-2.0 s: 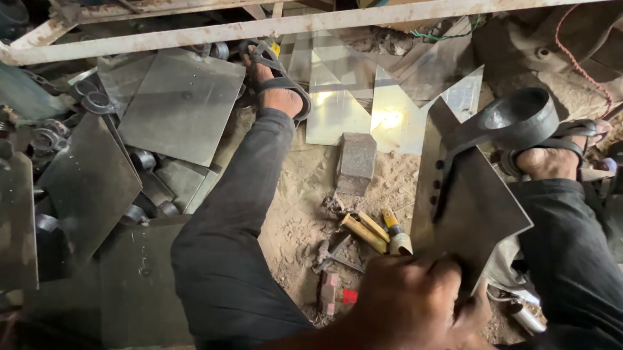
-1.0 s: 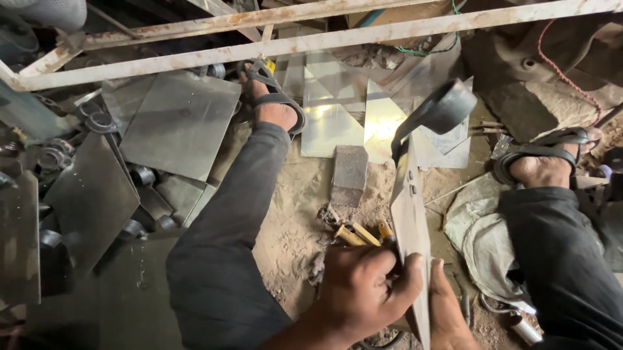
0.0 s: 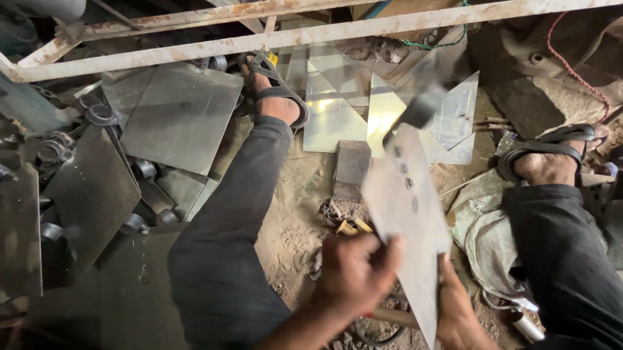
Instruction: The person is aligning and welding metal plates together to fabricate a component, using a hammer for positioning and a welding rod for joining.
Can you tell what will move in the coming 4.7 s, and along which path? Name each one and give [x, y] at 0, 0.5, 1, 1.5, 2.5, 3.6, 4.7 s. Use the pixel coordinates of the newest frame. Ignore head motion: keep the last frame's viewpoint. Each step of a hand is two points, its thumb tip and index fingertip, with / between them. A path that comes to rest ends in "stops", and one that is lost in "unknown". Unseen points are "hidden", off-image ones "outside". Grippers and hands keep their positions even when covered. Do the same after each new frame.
riveted steel hoe blade with ring socket and scorch mark: [411, 219] [408, 216] [372, 198] [370, 186] [371, 198] [367, 198] [365, 200]
small sledgehammer with red-banded wooden handle: [376, 314] [376, 314] [372, 298] [383, 309] [415, 194] [396, 170] [479, 146]
left hand: [396, 239]/[386, 264] [370, 233]/[368, 231] [341, 206]/[338, 218] [345, 200]/[335, 216] [352, 210]/[345, 217] [346, 212]/[334, 219] [347, 212]/[338, 224]
right hand: [444, 256]/[423, 262] [445, 239]/[458, 235] [393, 292]/[392, 297] [409, 323]/[405, 303] [438, 212]/[437, 210] [407, 193]/[411, 213] [451, 181]/[458, 181]

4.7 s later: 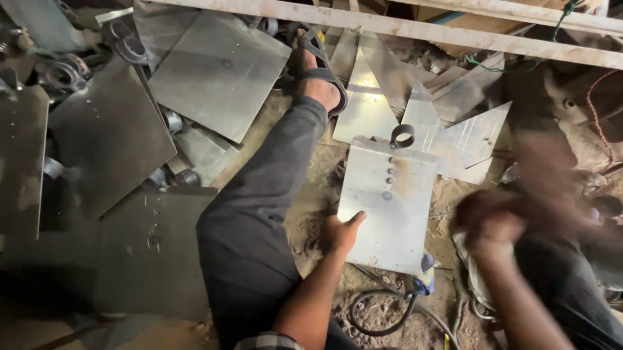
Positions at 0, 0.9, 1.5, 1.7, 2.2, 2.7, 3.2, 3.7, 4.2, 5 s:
riveted steel hoe blade with ring socket and scorch mark: [386, 207] [384, 200] [386, 199] [388, 202] [386, 205] [423, 202] [453, 216] [474, 225] [467, 234] [461, 235]
small sledgehammer with red-banded wooden handle: [535, 190] [451, 206] [489, 196] [436, 176] [445, 299] [379, 312] [466, 326] stops
left hand: [366, 215]/[350, 223] [366, 209]/[344, 212] [367, 209]/[350, 218] [367, 210]/[347, 219] [366, 212]/[350, 219] [383, 210]/[369, 212] [411, 226]/[402, 221] [449, 265]/[426, 230] [443, 286]/[423, 242] [426, 273]/[409, 245]
right hand: [469, 209]/[474, 210] [436, 215]/[434, 236] [449, 206]/[457, 212] [431, 191]/[433, 218] [441, 301]/[449, 306] [382, 322]/[381, 303] [534, 269]/[489, 251] [511, 281]/[497, 279] [515, 285]/[498, 280] [513, 288]/[496, 274]

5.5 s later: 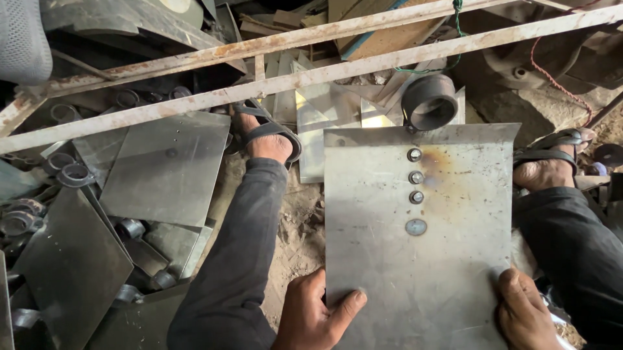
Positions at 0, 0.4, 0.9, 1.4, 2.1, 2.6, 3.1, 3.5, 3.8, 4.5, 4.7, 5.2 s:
riveted steel hoe blade with ring socket and scorch mark: [418, 240] [414, 237] [407, 239] [407, 229] [402, 224] [431, 238] [502, 286] [441, 266] [414, 274] [403, 274] stops
left hand: [360, 296]/[351, 281] [364, 299]/[359, 279] [382, 338]/[392, 281] unknown
right hand: [510, 280]/[494, 280] [503, 268]/[481, 263] [446, 283]/[429, 255] [444, 284]/[406, 264] [443, 285]/[408, 258] [482, 268]/[483, 252] [563, 332]/[562, 313] [498, 305]/[496, 282] [462, 309]/[473, 281] [451, 307]/[458, 276] [452, 306]/[462, 276] [452, 299]/[463, 274]

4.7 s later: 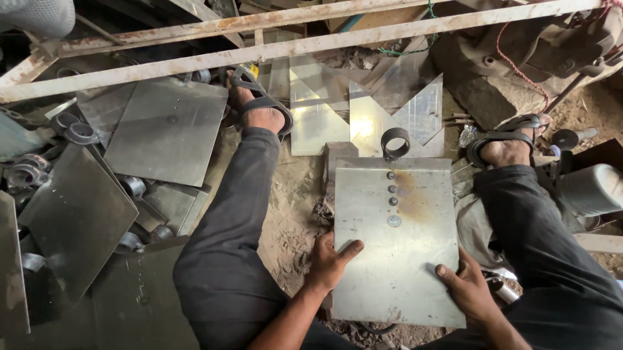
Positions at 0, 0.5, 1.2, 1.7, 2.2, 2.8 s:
left hand: [361, 245]/[358, 237] [361, 245]/[358, 238] [358, 242]/[357, 234] [357, 239]/[357, 234] [357, 236]/[357, 232] [356, 228]/[355, 224]
right hand: [438, 267]/[447, 243] [438, 262]/[448, 242] [460, 247]/[440, 236] [461, 247]/[440, 233] [458, 243]/[439, 235] [449, 239]/[424, 232]

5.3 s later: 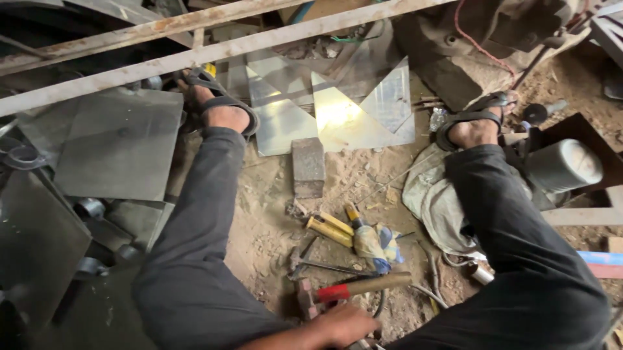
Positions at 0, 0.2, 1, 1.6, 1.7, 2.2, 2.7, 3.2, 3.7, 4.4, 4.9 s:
steel hoe blade with ring socket and small holes: [120, 144] [120, 144] [134, 146] [138, 136] [141, 133] [155, 140] [158, 139] [162, 140] [180, 144] [274, 176] [316, 198]
left hand: [368, 337]/[371, 334] [375, 304]/[370, 294] [149, 182]/[151, 186] [152, 165]/[159, 164] [160, 159]/[164, 157] [189, 154]/[193, 152] [187, 146]/[202, 145] [191, 153]/[192, 144] [211, 158]/[210, 146] [314, 201]/[317, 196] [351, 230]/[354, 220]

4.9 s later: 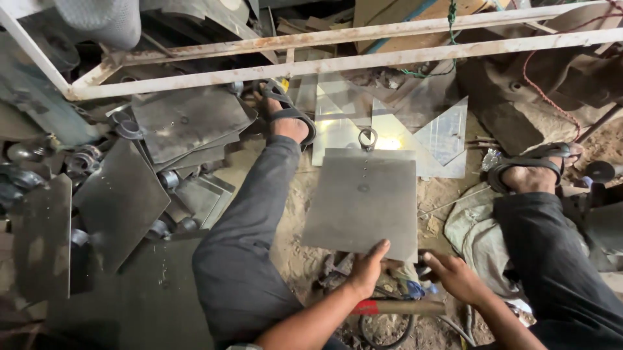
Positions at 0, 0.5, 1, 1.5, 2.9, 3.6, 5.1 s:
steel hoe blade with ring socket and small holes: [362, 202] [370, 204] [375, 204] [375, 204] [370, 218] [374, 215] [369, 210]
left hand: [384, 243]/[387, 235] [399, 248]/[407, 256] [403, 252]/[415, 283] [335, 198]/[328, 195] [327, 222]/[326, 224] [332, 223]/[335, 223] [343, 236]/[345, 238]
right hand: [425, 256]/[419, 255] [421, 251]/[415, 249] [431, 250]/[428, 247] [430, 249]/[429, 246] [430, 243]/[431, 239] [437, 243]/[437, 236] [438, 213]/[432, 197]

